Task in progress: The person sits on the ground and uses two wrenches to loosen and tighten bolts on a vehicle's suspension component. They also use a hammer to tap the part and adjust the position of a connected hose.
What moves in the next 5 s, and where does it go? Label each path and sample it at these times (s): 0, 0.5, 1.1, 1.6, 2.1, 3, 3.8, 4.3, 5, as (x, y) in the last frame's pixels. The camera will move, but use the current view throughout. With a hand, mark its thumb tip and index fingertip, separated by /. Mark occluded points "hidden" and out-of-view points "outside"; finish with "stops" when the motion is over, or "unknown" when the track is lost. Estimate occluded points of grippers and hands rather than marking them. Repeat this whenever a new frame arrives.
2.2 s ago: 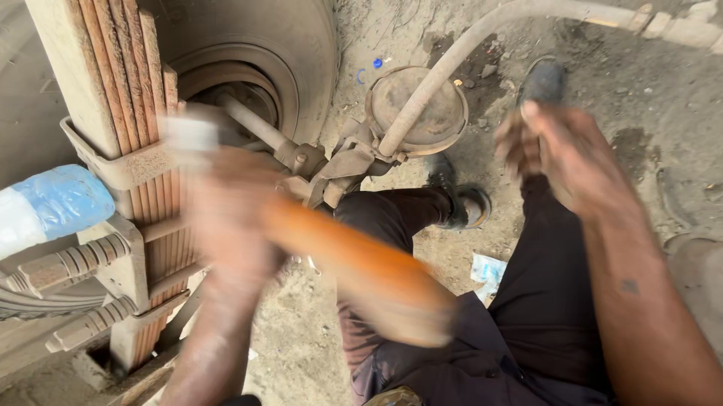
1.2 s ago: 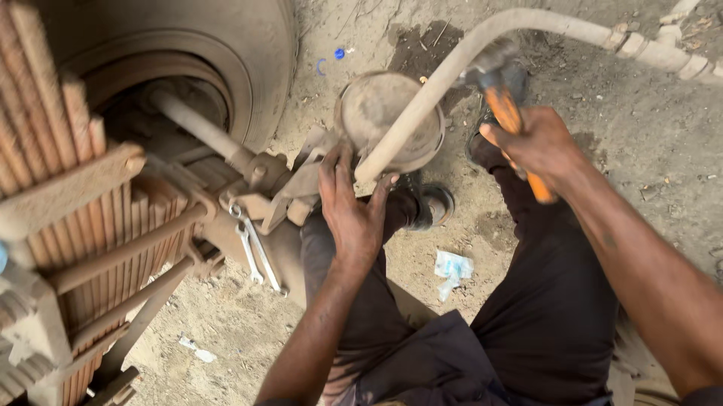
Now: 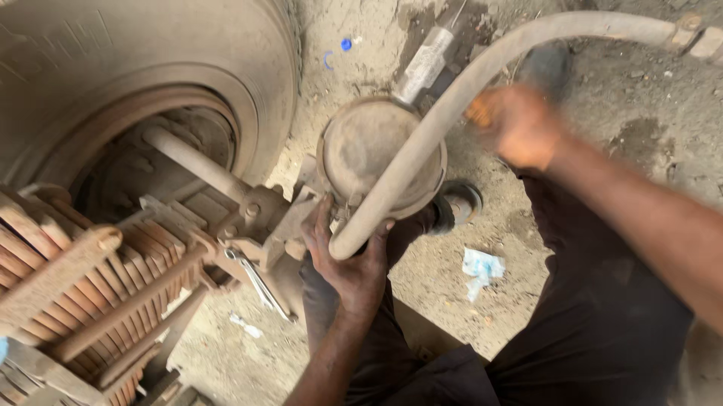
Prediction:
orange-handled hammer: (472, 106) (492, 94) (552, 94) (552, 129) (529, 90) (513, 69) (519, 81) (550, 197) (587, 238)
left hand: (394, 222)/(329, 197) (390, 220)/(333, 199) (402, 222)/(337, 197) (397, 223)/(332, 203) (400, 227)/(337, 206) (398, 246)/(321, 229) (376, 230)/(325, 217) (388, 228)/(347, 213) (413, 270)/(335, 237)
right hand: (485, 113)/(480, 99) (488, 88)/(491, 76) (515, 86)/(530, 89) (522, 86)/(531, 89) (500, 95)/(516, 98) (513, 101)/(519, 93) (499, 123)/(506, 116) (518, 167)/(527, 164) (524, 190)/(535, 188)

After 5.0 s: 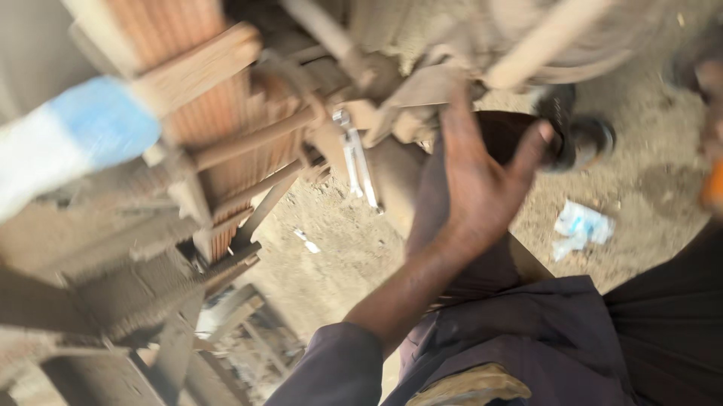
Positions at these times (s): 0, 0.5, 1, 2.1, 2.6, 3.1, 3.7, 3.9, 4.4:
orange-handled hammer: (712, 180) (521, 224) (341, 219) (334, 161) stops
long ring wrench: (361, 161) (361, 161) (308, 198) (370, 236) (584, 269) (692, 187) (652, 192) (657, 195) (637, 209)
short open-end wrench: (350, 165) (290, 194) (320, 174) (390, 227) (472, 244) (427, 104) (410, 69) (410, 74) (432, 86)
left hand: (541, 136)/(461, 83) (313, 218)/(271, 222) (320, 221)/(318, 212) (377, 279)/(370, 259) (439, 305)/(432, 270) (366, 153)/(434, 116) (385, 116)/(411, 78) (392, 129)/(416, 90) (414, 142)/(413, 112)
right hand: (652, 117)/(665, 119) (488, 269)/(506, 268) (350, 268)/(336, 232) (321, 284)/(309, 258) (585, 401)/(550, 351) outside/(687, 287) (631, 301)/(606, 270) (624, 308)/(608, 274) (573, 328)/(587, 310)

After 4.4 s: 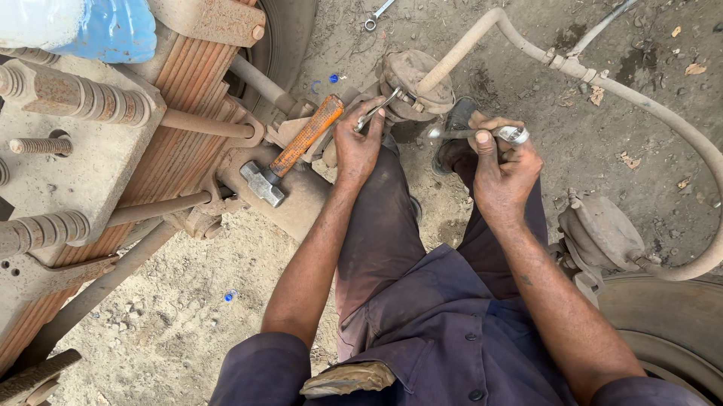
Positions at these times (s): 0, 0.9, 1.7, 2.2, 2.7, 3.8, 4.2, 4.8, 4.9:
long ring wrench: (477, 134) (459, 133) (467, 139) (464, 157) (452, 179) (446, 154) (433, 161) (409, 162) (408, 162)
short open-end wrench: (378, 108) (395, 101) (396, 99) (383, 94) (378, 90) (390, 108) (394, 100) stops
left hand: (382, 112)/(383, 99) (392, 111)/(396, 97) (387, 103)/(393, 93) (383, 85)/(384, 83) (369, 93)/(365, 89) (383, 126)/(386, 102) (395, 102)/(396, 93) (396, 103)/(396, 99) (396, 103)/(395, 100)
right hand: (480, 130)/(481, 127) (451, 138)/(458, 136) (454, 147)/(462, 142) (462, 170)/(462, 162) (460, 194)/(455, 177) (441, 178)/(441, 156) (425, 173)/(434, 146) (398, 177)/(418, 146) (397, 176)/(417, 146)

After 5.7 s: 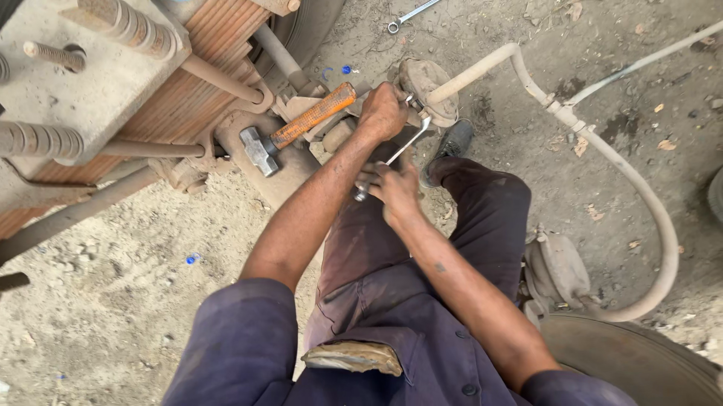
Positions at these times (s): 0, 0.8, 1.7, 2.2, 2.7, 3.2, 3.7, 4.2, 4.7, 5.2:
long ring wrench: (394, 157) (395, 159) (453, 121) (492, 87) (496, 100) (436, 154) (427, 149) (494, 88) (502, 116) (432, 149)
right hand: (380, 170)/(406, 147) (404, 155)/(384, 164) (454, 120)/(453, 121) (514, 59)/(494, 71) (516, 76)/(498, 93) (418, 165)/(428, 163) (408, 159)/(421, 157) (524, 57)/(503, 72) (516, 101)/(493, 114) (423, 151)/(430, 151)

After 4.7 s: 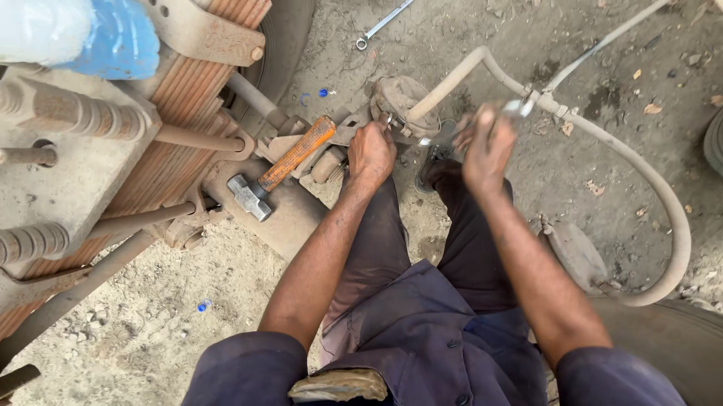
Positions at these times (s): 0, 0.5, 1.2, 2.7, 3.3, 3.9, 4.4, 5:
long ring wrench: (477, 122) (413, 169) (415, 151) (406, 162) (414, 153) (462, 87) (446, 142) (410, 162)
left hand: (386, 130)/(385, 132) (387, 131)/(384, 133) (384, 131)/(382, 122) (387, 135)/(387, 133) (386, 130)/(386, 126) (393, 126)/(390, 106) (389, 130)/(385, 116) (388, 134)/(385, 118)
right hand: (488, 107)/(468, 120) (405, 172)/(411, 171) (408, 157)/(405, 159) (387, 184)/(392, 190) (392, 171)/(394, 179) (513, 29)/(501, 44) (450, 135)/(440, 142) (385, 184)/(386, 192)

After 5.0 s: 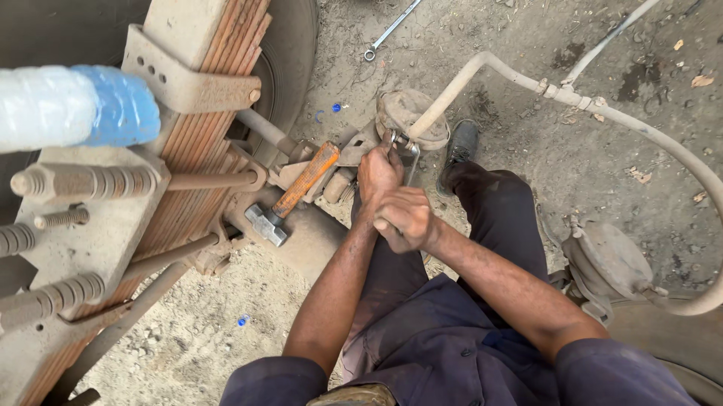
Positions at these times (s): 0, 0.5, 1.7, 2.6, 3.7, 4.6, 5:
long ring wrench: (409, 180) (464, 102) (443, 142) (457, 115) (428, 175) (424, 153) (438, 102)
left hand: (392, 149)/(389, 132) (395, 146)/(394, 140) (392, 148)/(390, 134) (397, 156)/(391, 138) (397, 153)/(392, 145) (395, 150)/(394, 150) (385, 146)/(386, 142)
right hand: (385, 207)/(388, 213) (518, 26)/(501, 41) (470, 119)/(454, 125) (504, 51)/(484, 63) (433, 195)/(425, 198) (409, 167)/(416, 182) (462, 84)/(453, 101)

